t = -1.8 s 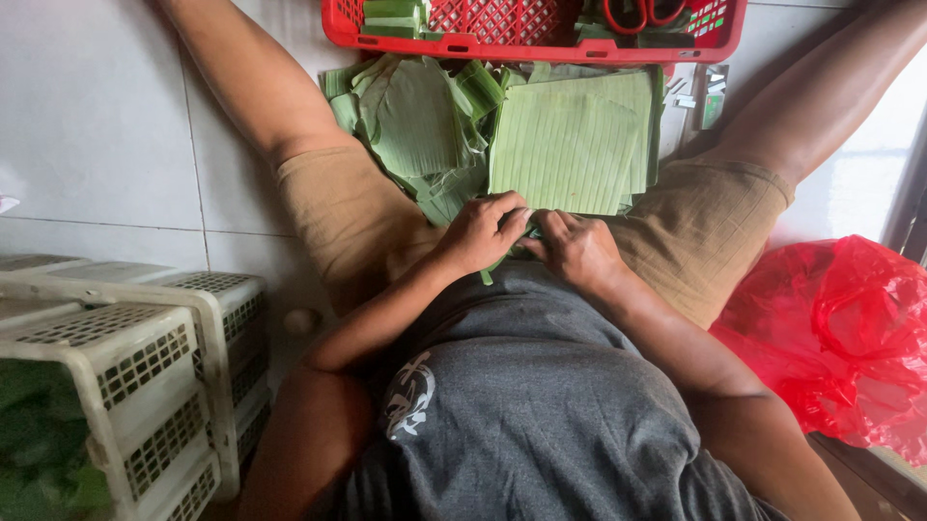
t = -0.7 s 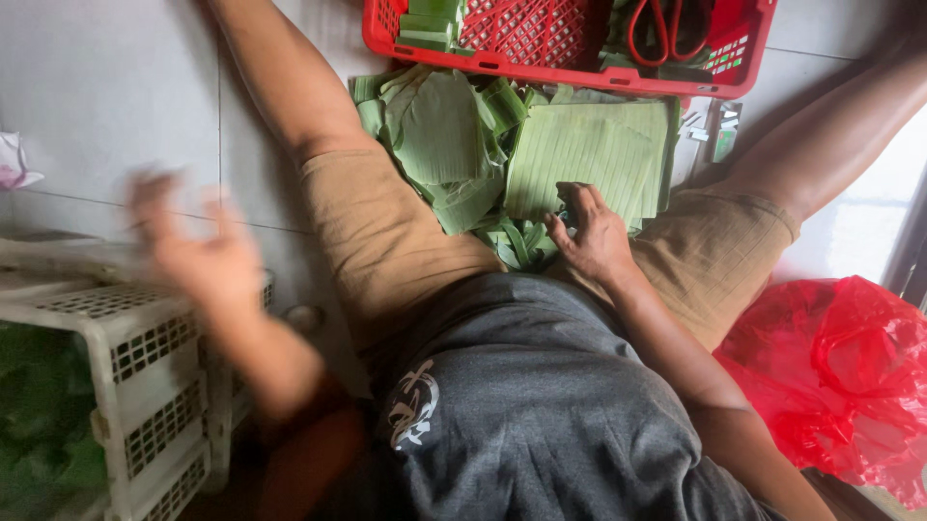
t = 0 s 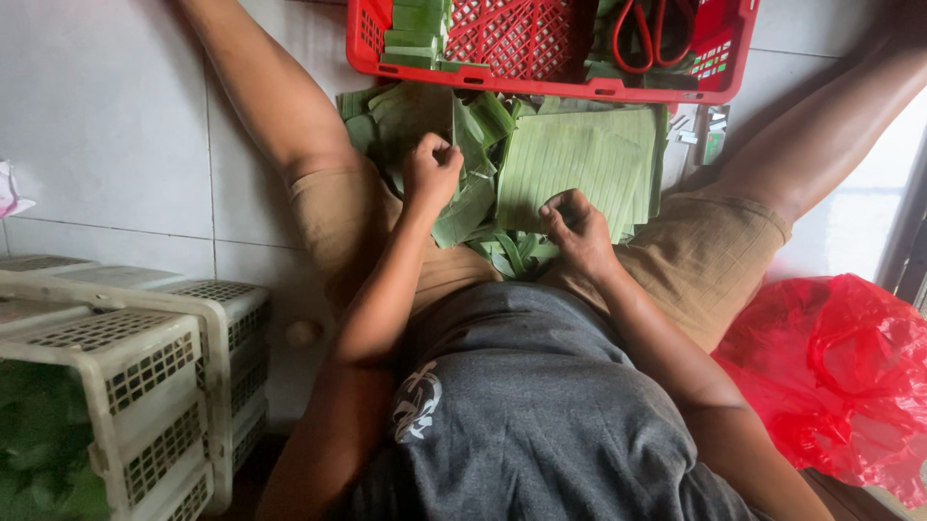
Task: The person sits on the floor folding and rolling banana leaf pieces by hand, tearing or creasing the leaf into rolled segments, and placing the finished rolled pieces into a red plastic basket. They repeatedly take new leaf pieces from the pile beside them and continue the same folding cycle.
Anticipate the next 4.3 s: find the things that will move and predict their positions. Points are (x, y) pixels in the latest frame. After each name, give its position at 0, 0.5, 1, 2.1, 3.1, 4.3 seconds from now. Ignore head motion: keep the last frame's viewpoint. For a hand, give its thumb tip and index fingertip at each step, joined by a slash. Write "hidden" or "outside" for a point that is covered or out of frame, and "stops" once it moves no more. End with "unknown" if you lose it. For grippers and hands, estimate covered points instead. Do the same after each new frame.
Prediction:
red-handled scissors: (653, 32) (653, 32) (653, 32) (653, 32) (653, 32) (567, 55)
dark banana leaf piece: (423, 119) (488, 167) (538, 175) (531, 218) (480, 186) (503, 209)
left hand: (458, 144)/(449, 150) (499, 192)/(492, 200) (486, 177)/(491, 168) (522, 183)/(523, 198) (476, 181)/(485, 166) (503, 185)/(514, 186)
right hand: (544, 208)/(549, 207) (521, 171)/(506, 177) (560, 195)/(551, 180) (560, 213)/(550, 207) (545, 223)/(547, 215) (578, 83)/(609, 84)

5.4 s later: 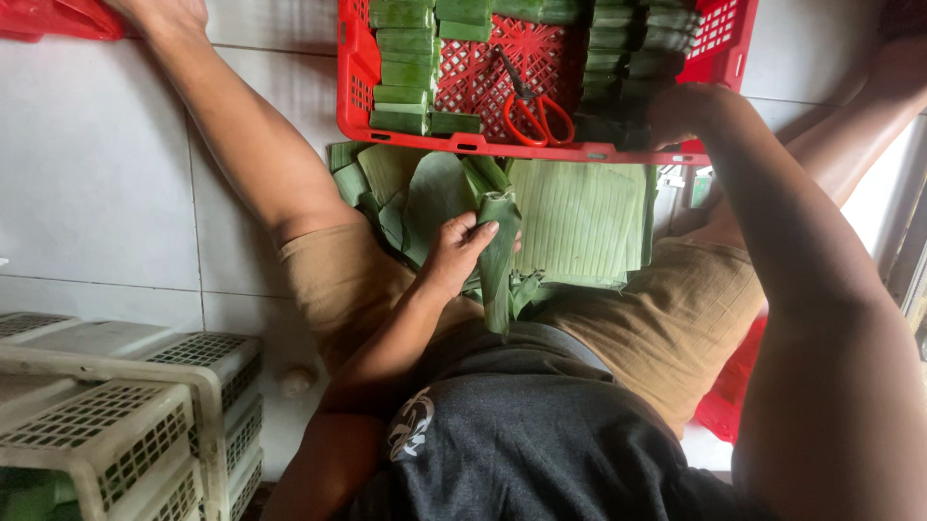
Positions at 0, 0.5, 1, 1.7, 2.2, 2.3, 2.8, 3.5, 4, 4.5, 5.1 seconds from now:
dark banana leaf piece: (497, 253) (510, 241) (514, 255) (525, 238) (527, 258) (519, 261) (544, 217) (562, 214) (545, 213) hidden hidden
small dark banana leaf strip: (637, 130) (596, 147) (517, 227) (526, 250) (528, 259) (520, 262) (544, 221) (562, 219) (545, 217) hidden hidden
pale rectangular banana leaf sheet: (577, 220) (577, 220) (577, 220) (577, 220) (577, 220) (577, 220) (577, 220) (574, 214) (543, 233) (541, 258) (530, 262)
left hand: (495, 226)/(507, 226) (498, 215)/(511, 212) (505, 216)/(505, 217) (520, 237)/(526, 238) (512, 252)/(522, 245) (520, 266)/(524, 252) (507, 216)/(504, 209) (518, 191)/(505, 195) (504, 209)/(516, 205) (538, 247)/(535, 225) (535, 249)/(525, 211)
right hand: (656, 154)/(665, 145) (589, 173)/(591, 139) (541, 283)/(522, 253) (529, 276)/(541, 253) (536, 275)/(540, 250) (534, 275)/(535, 253) (549, 226)/(550, 211) (562, 218)/(563, 208) (554, 220)/(563, 209) (543, 238)/(540, 232) (522, 266)/(534, 231)

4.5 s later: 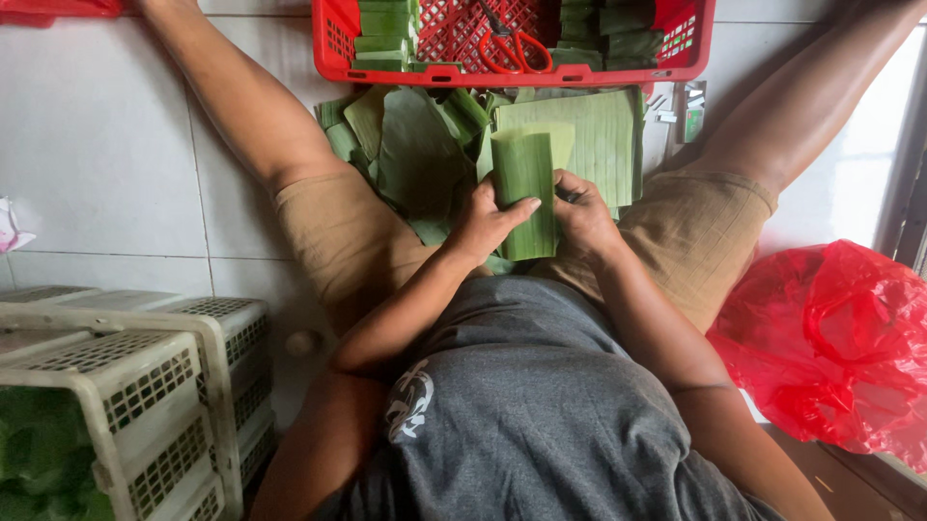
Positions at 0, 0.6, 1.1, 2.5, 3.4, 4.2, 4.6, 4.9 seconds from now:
small teal stapler: hidden hidden hidden hidden (552, 256) (527, 252) (535, 240) (558, 212)
pale rectangular banana leaf sheet: (526, 191) (510, 188) (516, 206) (518, 259) (499, 252) (481, 283) (488, 270) (496, 247)
left hand: (533, 201)/(529, 179) (529, 200)/(518, 165) (520, 206)/(512, 178) (525, 223)/(511, 199) (501, 194)/(519, 205) (519, 233)/(511, 232) (507, 215)/(508, 224) (498, 192)/(527, 191)
right hand: (539, 193)/(536, 188) (517, 219)/(527, 183) (534, 218)/(534, 194) (541, 221)/(538, 213) (552, 220)/(541, 220) (518, 272)/(537, 241) (533, 241)/(532, 207) (548, 214)/(552, 173)

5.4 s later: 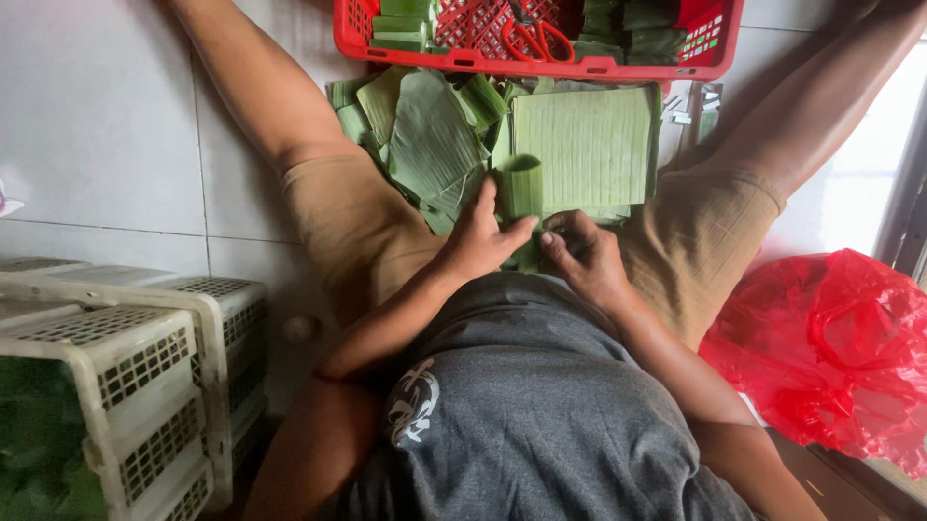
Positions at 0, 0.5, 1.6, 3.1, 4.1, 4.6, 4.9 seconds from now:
pale rectangular banana leaf sheet: (520, 205) (526, 256) (527, 265) (505, 264) hidden hidden hidden
left hand: (535, 221)/(519, 174) (518, 222)/(529, 214) (533, 241)/(522, 236) (528, 226)/(520, 221) outside (433, 153)/(440, 143) (440, 162)/(444, 153)
right hand: (545, 235)/(551, 218) (550, 220)/(548, 219) (543, 244)/(545, 238) (527, 254)/(542, 224) (551, 147)/(563, 140) (468, 133)/(482, 116) (490, 134)/(486, 119)

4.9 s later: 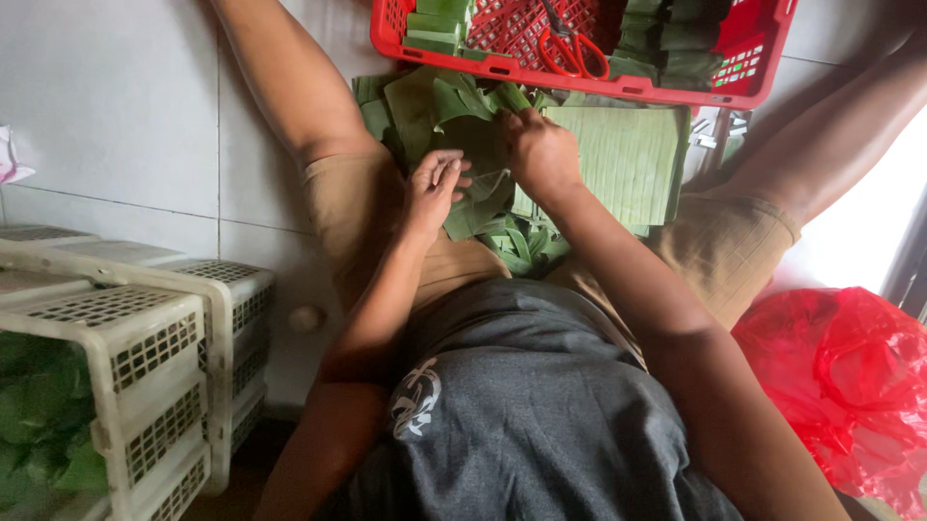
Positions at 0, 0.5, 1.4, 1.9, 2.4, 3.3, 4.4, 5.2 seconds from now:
rounded banana leaf piece: (472, 137) (523, 139) (532, 174) (516, 177) (518, 178) (521, 181) (544, 159) (555, 177)
small dark banana leaf strip: hidden hidden hidden hidden hidden (691, 50) (543, 183) (551, 181)
left hand: (458, 162)/(461, 153) (467, 160)/(487, 142) (496, 169)/(499, 180) (483, 167)/(489, 173) (506, 178)/(528, 181) (508, 185)/(517, 190) (534, 176)/(542, 172) (548, 198)/(550, 192)
right hand: (511, 138)/(508, 123) (579, 155)/(578, 164) (593, 161)/(598, 161) (558, 182)/(566, 168) (516, 219)/(520, 185) (680, 42)/(679, 44) (548, 212)/(556, 178) (568, 201)/(579, 195)

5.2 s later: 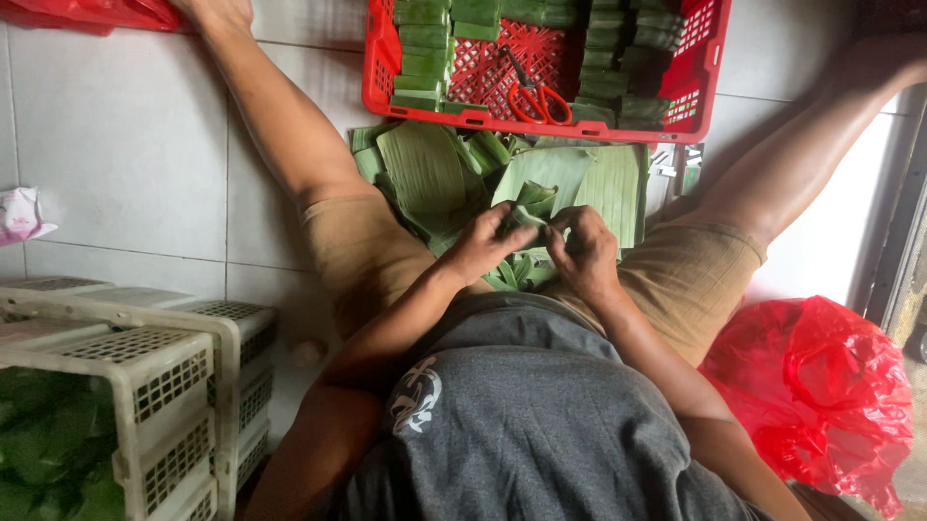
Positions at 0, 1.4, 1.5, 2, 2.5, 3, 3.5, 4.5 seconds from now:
small teal stapler: hidden (584, 261) (588, 257) (590, 244) (577, 247) (566, 253) (566, 254) hidden
rounded banana leaf piece: (532, 210) (557, 214) (570, 208) (585, 191) (576, 193) (555, 201) (560, 201) hidden
small dark banana leaf strip: (532, 213) (557, 218) (568, 212) (583, 195) (575, 197) (554, 205) (558, 206) hidden
torn banana leaf piece: (543, 174) (534, 185) (536, 188) (428, 183) (410, 177) stops
pale rectangular banana leaf sheet: (601, 188) (601, 188) (601, 188) (601, 188) (601, 188) (592, 191) (599, 182) (556, 193)
left hand: (530, 228)/(532, 222) (506, 193)/(490, 178) (501, 189)/(490, 184) (380, 180)/(373, 170) (516, 191)/(514, 193) (523, 187)/(518, 195) (526, 187)/(521, 187) (542, 218)/(537, 203)
right hand: (549, 230)/(558, 224) (566, 221)/(567, 203) (578, 213)/(577, 199) (593, 196)/(596, 186) (584, 197)/(587, 186) (565, 204)/(567, 194) (568, 205)/(570, 194) (549, 213)/(544, 207)

